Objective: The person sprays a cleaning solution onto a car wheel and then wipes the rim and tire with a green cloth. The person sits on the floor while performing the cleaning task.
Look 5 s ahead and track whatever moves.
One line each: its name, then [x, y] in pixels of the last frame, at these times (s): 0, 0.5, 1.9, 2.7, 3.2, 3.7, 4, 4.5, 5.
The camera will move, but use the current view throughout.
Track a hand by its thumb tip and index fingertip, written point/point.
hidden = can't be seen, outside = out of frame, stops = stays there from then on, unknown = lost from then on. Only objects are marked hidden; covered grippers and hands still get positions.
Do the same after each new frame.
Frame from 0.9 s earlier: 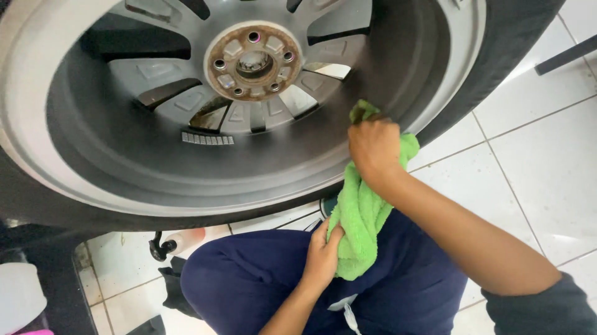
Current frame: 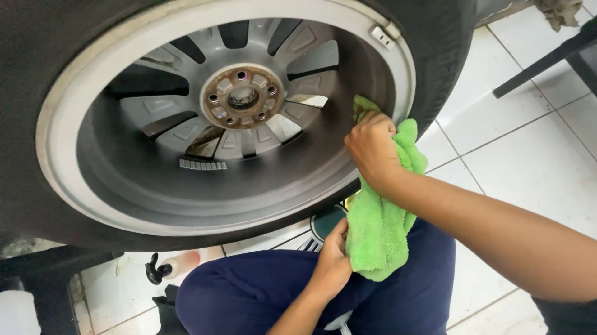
green microfiber cloth: [381, 207] [378, 204] [374, 186] [361, 216] [332, 214] [302, 218] [295, 215] [281, 220] [268, 225]
left hand: [378, 247]/[369, 213] [377, 245]/[367, 211] [376, 239]/[364, 210] [367, 245]/[360, 225] [339, 245]/[331, 227] [306, 247]/[301, 232] [296, 252]/[292, 233] [277, 257]/[273, 240] [284, 270]/[275, 253]
right hand: [377, 135]/[377, 145] [369, 134]/[367, 147] [368, 105]/[372, 123] [339, 156]/[338, 164] [310, 160]/[309, 154] [283, 168]/[285, 170] [288, 163]/[291, 156] [277, 166]/[285, 154] [246, 181]/[249, 169]

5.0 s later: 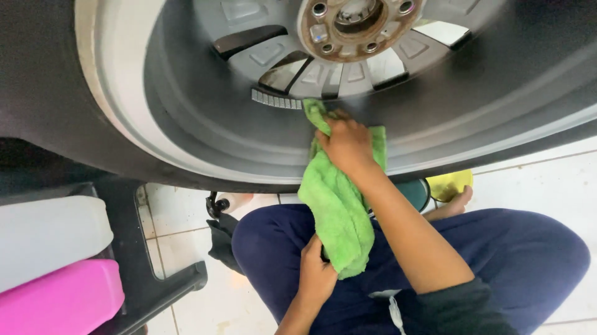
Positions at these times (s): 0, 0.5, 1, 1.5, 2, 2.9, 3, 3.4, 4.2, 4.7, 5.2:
green microfiber cloth: [337, 192] [330, 189] [333, 189] [332, 188] [336, 187] [351, 186] [352, 186] [355, 186] [391, 184] [403, 169] [396, 172]
left hand: [347, 248]/[339, 226] [311, 243]/[306, 227] [293, 207]/[245, 189] [296, 204]/[252, 185] stops
right hand: [319, 133]/[324, 117] [305, 127]/[299, 100] [309, 122]/[313, 107] [307, 125]/[315, 103] [320, 115]/[334, 113] [362, 116]/[365, 115] [359, 115]/[365, 110] [353, 122]/[366, 115] [398, 116]/[400, 101] [411, 93]/[408, 97] [398, 108]/[396, 115]

